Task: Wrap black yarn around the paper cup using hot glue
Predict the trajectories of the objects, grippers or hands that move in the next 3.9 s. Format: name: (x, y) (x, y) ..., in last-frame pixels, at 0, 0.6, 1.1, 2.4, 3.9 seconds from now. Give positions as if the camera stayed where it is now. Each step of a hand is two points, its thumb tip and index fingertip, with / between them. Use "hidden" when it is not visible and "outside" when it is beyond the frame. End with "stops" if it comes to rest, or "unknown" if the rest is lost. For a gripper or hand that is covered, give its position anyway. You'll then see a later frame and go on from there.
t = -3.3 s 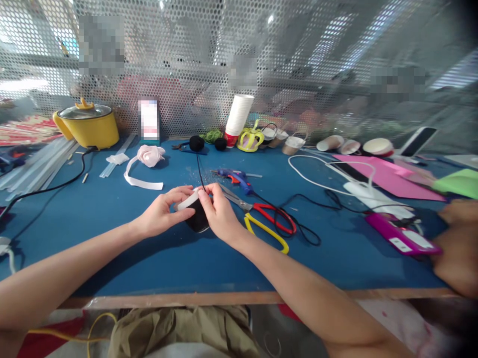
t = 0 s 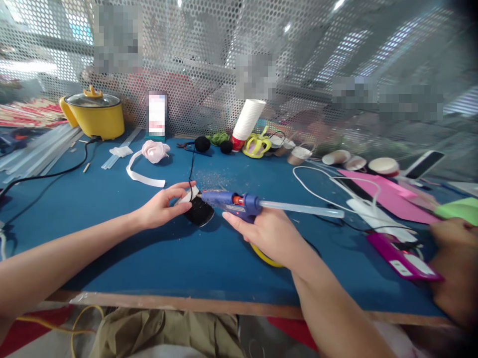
right hand: (224, 216)/(225, 218) (226, 216)/(226, 219) (226, 217)/(225, 219) (228, 211)/(237, 225) (230, 208)/(238, 223)

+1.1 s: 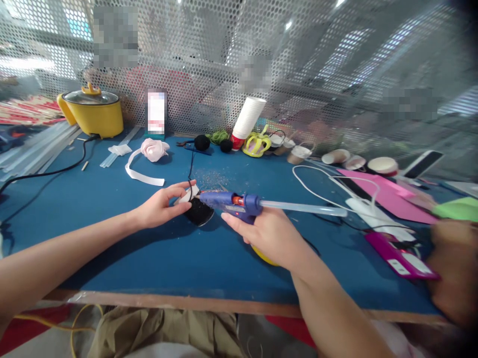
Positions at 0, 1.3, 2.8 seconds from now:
right hand: (225, 216)/(224, 218) (227, 210)/(236, 224) (229, 207)/(237, 222)

